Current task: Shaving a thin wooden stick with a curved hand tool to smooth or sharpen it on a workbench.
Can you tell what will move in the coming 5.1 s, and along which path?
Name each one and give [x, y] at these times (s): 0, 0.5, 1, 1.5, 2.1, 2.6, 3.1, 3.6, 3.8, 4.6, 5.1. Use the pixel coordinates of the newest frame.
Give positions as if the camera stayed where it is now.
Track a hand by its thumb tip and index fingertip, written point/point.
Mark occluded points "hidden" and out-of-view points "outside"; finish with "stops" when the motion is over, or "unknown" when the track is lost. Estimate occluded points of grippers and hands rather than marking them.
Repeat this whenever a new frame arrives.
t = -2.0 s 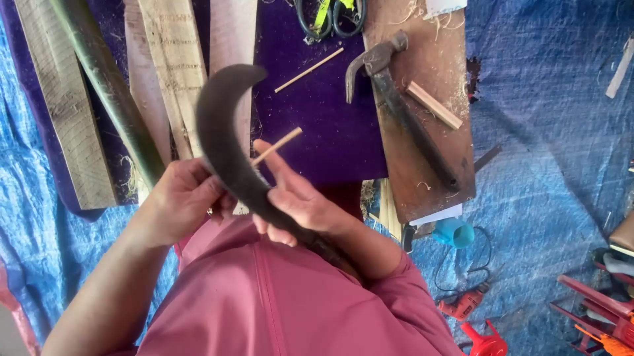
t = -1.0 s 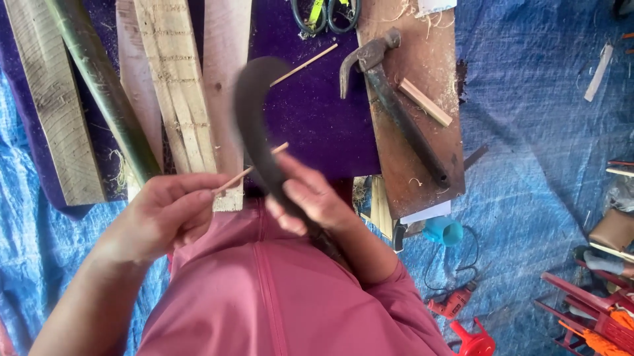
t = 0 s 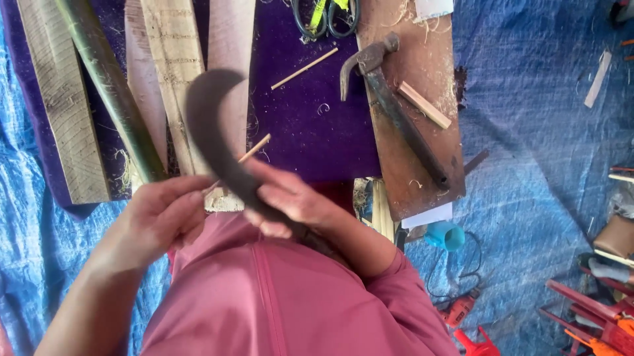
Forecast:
dark curved billhook knife: [228, 172] [264, 160] [210, 185] [212, 182] [211, 183] [211, 180] [259, 156] [260, 158] [200, 189] [263, 156] [268, 153]
thin wooden stick: [242, 160] [222, 176] [231, 161] [231, 161] [227, 162] [214, 149] [214, 164] [208, 162] [222, 166] [217, 163] [212, 163]
left hand: [199, 197]/[225, 175] [186, 205]/[209, 184] [201, 187]/[215, 207] [201, 193]/[213, 204] [191, 195]/[219, 191] [188, 179]/[200, 197] [177, 201]/[201, 174] [172, 200]/[192, 173] [194, 183]/[201, 207] [184, 197]/[207, 182] [177, 191]/[202, 192]
right hand: [258, 190]/[228, 171] [284, 173]/[264, 135] [243, 202]/[221, 155] [246, 198]/[224, 156] [244, 204]/[220, 160] [230, 205]/[220, 152] [267, 176]/[252, 125] [270, 177]/[255, 126] [230, 213]/[210, 160] [271, 171]/[259, 128] [273, 174]/[265, 121]

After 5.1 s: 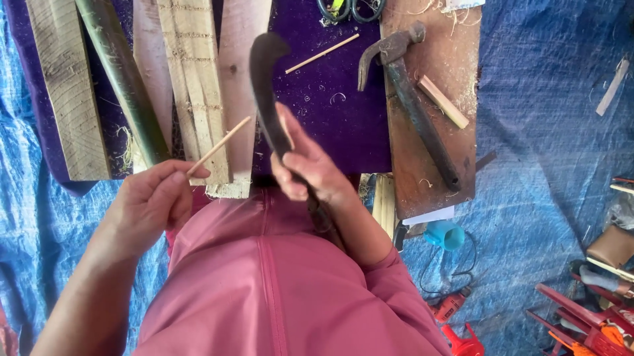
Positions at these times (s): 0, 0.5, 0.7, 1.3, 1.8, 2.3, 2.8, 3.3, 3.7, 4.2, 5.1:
dark curved billhook knife: [278, 139] [288, 136] [219, 172] [213, 170] [252, 150] [224, 167] [216, 166] [227, 161] [216, 169] [204, 172] [270, 136]
thin wooden stick: [218, 146] [227, 154] [232, 142] [225, 144] [220, 149] [231, 146] [227, 142] [234, 144] [233, 152] [226, 143] [223, 153]
left hand: [181, 174]/[207, 176] [195, 187]/[217, 177] [202, 166]/[215, 174] [198, 170]/[200, 190] [191, 181]/[210, 158] [195, 181]/[210, 153] [203, 170]/[214, 175] [196, 181]/[209, 157] [201, 178]/[222, 168] [198, 164]/[225, 146] [185, 185]/[203, 163]
right hand: [283, 161]/[276, 105] [292, 155]/[285, 106] [244, 201]/[225, 142] [240, 195]/[223, 138] [267, 177]/[252, 119] [246, 195]/[222, 151] [242, 192]/[223, 139] [250, 188]/[228, 139] [244, 197]/[228, 140] [236, 199]/[222, 138] [276, 156]/[265, 109]

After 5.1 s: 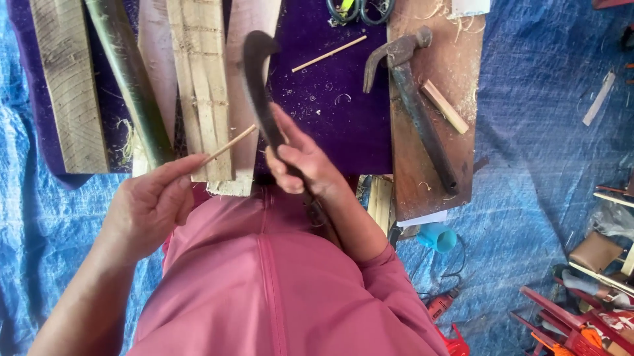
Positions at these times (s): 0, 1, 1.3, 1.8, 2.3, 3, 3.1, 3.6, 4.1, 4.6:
dark curved billhook knife: [272, 133] [264, 136] [202, 171] [269, 131] [242, 143] [240, 146] [231, 152] [207, 172] [260, 139] [274, 138]
thin wooden stick: [224, 149] [220, 156] [225, 147] [220, 158] [215, 157] [217, 158] [212, 162] [218, 150] [219, 159] [224, 158]
left hand: [185, 182]/[203, 159] [186, 189]/[209, 167] [198, 171]/[199, 198] [183, 193]/[204, 166] [179, 191]/[201, 161] [189, 189]/[211, 161] [190, 186]/[215, 163] [188, 179]/[213, 164] [191, 196]/[205, 169] [191, 195]/[207, 168]
right hand: [278, 154]/[268, 105] [272, 156]/[258, 109] [234, 197]/[216, 141] [279, 147]/[266, 105] [261, 170]/[242, 128] [259, 174]/[238, 132] [257, 184]/[245, 131] [239, 198]/[226, 143] [274, 165]/[258, 118] [284, 160]/[272, 114]

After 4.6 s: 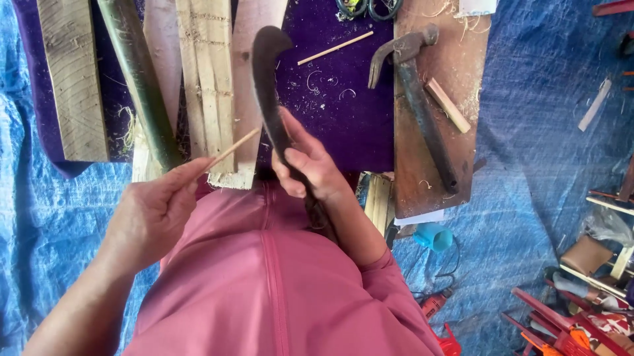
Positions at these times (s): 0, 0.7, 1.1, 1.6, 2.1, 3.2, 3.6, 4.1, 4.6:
dark curved billhook knife: [277, 133] [220, 158] [205, 162] [237, 150] [222, 160] [226, 155] [218, 157] [230, 145] [279, 132]
thin wooden stick: [227, 151] [233, 146] [227, 146] [250, 140] [242, 144] [242, 145] [234, 143] [238, 131] [226, 143]
left hand: [192, 188]/[208, 161] [199, 181]/[218, 168] [207, 160]/[225, 148] [197, 176]/[216, 159] [210, 170]/[222, 164] [207, 165]/[224, 170] [205, 168]/[221, 164] [201, 167]/[220, 163] [195, 169]/[218, 165]
right hand: [287, 155]/[277, 109] [246, 191]/[226, 140] [240, 195]/[224, 132] [260, 183]/[247, 122] [248, 194]/[229, 140] [251, 186]/[231, 139] [245, 187]/[225, 136] [253, 176]/[227, 145] [286, 156]/[278, 103]

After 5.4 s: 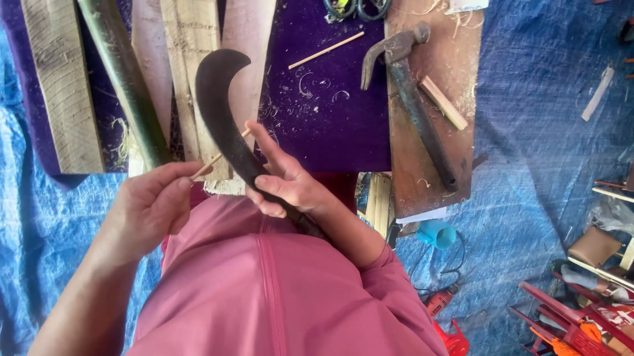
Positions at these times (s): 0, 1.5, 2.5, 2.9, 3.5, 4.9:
dark curved billhook knife: [236, 153] [256, 144] [253, 145] [254, 140] [261, 144] [206, 165]
thin wooden stick: [215, 159] [205, 156] [207, 161] [210, 157] [214, 157] [227, 151]
left hand: [186, 183]/[204, 166] [173, 190]/[191, 167] [183, 190]/[199, 163] [184, 186]/[198, 164] [185, 185]/[206, 170] [199, 170]/[209, 188]
right hand: [257, 180]/[251, 123] [267, 170]/[259, 111] [263, 170]/[252, 115] [263, 163]/[247, 113] [269, 169]/[264, 111] [238, 194]/[221, 137]

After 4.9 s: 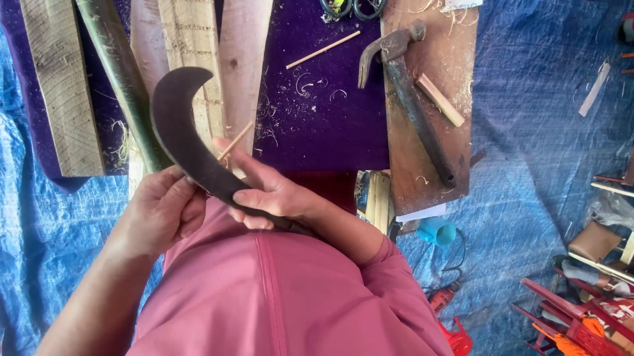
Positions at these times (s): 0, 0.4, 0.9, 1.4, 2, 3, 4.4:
dark curved billhook knife: [203, 168] [238, 156] [210, 163] [212, 164] [243, 149] [252, 139] [265, 135]
thin wooden stick: [224, 153] [210, 156] [224, 146] [232, 151] [226, 164] [211, 164] [214, 165]
left hand: [196, 173]/[206, 191] [191, 179]/[205, 155] [196, 174]/[210, 166] [212, 172]/[221, 164] [203, 189]/[213, 174] [196, 187]/[203, 169] [183, 184]/[205, 182]
right hand: [235, 196]/[218, 140] [259, 183]/[241, 122] [242, 194]/[226, 141] [242, 193]/[225, 137] [261, 175]/[243, 133] [264, 162]/[254, 114] [275, 155]/[264, 108]

